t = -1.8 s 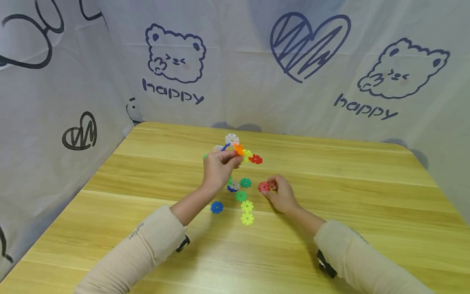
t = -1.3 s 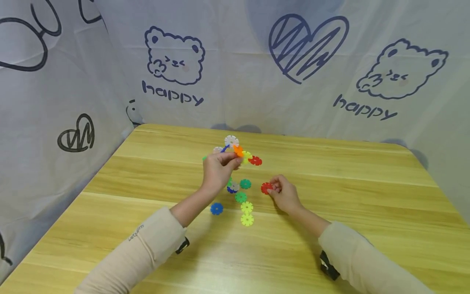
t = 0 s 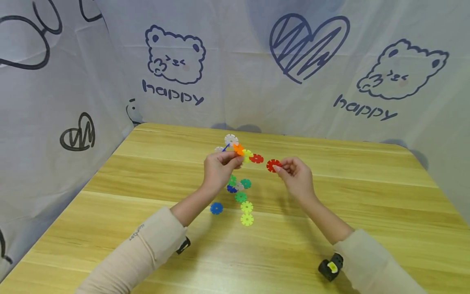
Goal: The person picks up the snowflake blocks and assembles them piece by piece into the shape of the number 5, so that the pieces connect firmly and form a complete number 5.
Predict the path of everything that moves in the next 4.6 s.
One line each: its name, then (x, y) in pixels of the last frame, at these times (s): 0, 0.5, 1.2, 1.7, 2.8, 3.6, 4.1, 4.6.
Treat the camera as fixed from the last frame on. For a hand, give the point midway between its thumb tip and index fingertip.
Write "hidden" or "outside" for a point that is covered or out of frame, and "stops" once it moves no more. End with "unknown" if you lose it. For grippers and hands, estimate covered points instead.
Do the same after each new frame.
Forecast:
red snowflake block: (273, 166) (273, 163) (271, 161) (272, 160) (273, 160) (270, 164) (268, 154) (263, 149)
right hand: (274, 166) (274, 162) (271, 162) (272, 161) (273, 161) (271, 164) (271, 162) (260, 175)

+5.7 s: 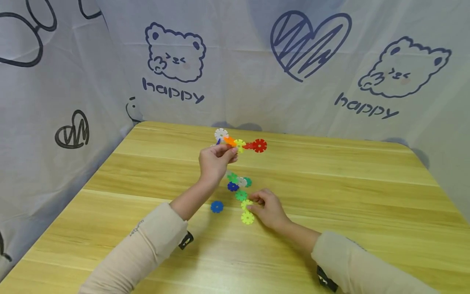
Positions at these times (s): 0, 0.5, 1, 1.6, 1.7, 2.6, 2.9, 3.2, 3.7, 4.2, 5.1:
multicolored snowflake block chain: (230, 141) (230, 142) (230, 143) (230, 145) (230, 144) (233, 146) (233, 147) (234, 146) (235, 145) (237, 146) (242, 149)
red snowflake block: (260, 145) (259, 146) (259, 146) (260, 149) (260, 149) (262, 154) (262, 156) (262, 156) (263, 156) (264, 158) (267, 165)
yellow snowflake block: (247, 206) (247, 205) (249, 204) (253, 202) (254, 200) (271, 175) (275, 169) (279, 162) (281, 155) (278, 158) (277, 165)
left hand: (235, 148) (235, 149) (235, 149) (234, 151) (234, 151) (236, 153) (237, 154) (237, 153) (237, 153) (239, 154) (244, 156)
right hand: (246, 200) (245, 201) (247, 200) (253, 197) (254, 195) (272, 172) (276, 167) (278, 160) (280, 154) (277, 155) (276, 162)

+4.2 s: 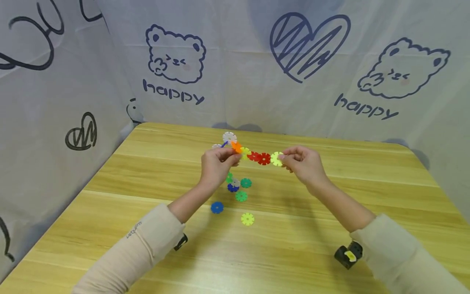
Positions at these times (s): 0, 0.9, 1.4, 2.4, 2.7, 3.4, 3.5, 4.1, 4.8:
multicolored snowflake block chain: (236, 147) (242, 150) (246, 148) (254, 144) (254, 142) (261, 135) (261, 135) (253, 135) (244, 130)
red snowflake block: (264, 158) (266, 166) (264, 171) (259, 174) (258, 172) (263, 165) (263, 165) (258, 165) (251, 158)
yellow snowflake block: (277, 158) (276, 166) (274, 173) (267, 180) (267, 179) (270, 173) (270, 173) (267, 171) (261, 164)
left hand: (239, 154) (244, 157) (243, 154) (246, 150) (246, 149) (254, 163) (255, 163) (253, 164) (246, 159)
right hand: (276, 155) (275, 162) (272, 171) (265, 179) (265, 177) (267, 171) (267, 171) (266, 169) (259, 187)

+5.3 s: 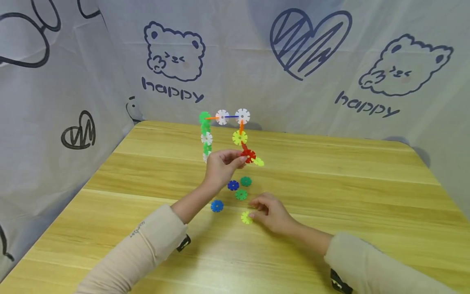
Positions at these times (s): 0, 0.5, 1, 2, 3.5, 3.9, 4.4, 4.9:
yellow snowflake block: (247, 217) (248, 217) (249, 217) (261, 202) (273, 172) (273, 169) stops
right hand: (247, 207) (244, 213) (246, 213) (259, 199) (272, 170) stops

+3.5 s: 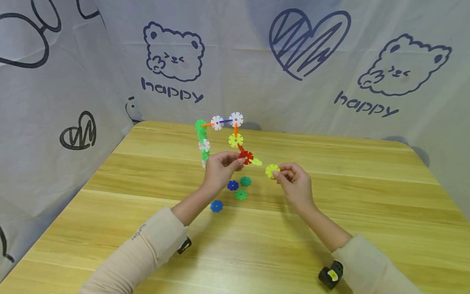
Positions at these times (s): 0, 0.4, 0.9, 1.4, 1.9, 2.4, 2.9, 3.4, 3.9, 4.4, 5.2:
multicolored snowflake block chain: (236, 131) (238, 132) (239, 132) (240, 133) (242, 134) (240, 136) (238, 138) (239, 140) (246, 138) (242, 138) (242, 139)
red snowflake block: (247, 158) (249, 159) (250, 159) (250, 160) (250, 162) (250, 162) (249, 164) (249, 166) (255, 165) stops
yellow snowflake block: (256, 162) (259, 164) (260, 164) (260, 165) (259, 168) (259, 167) (258, 169) (259, 170) (265, 169) stops
left hand: (242, 158) (244, 160) (244, 159) (245, 161) (246, 162) (246, 163) (246, 164) (247, 167) (252, 167) stops

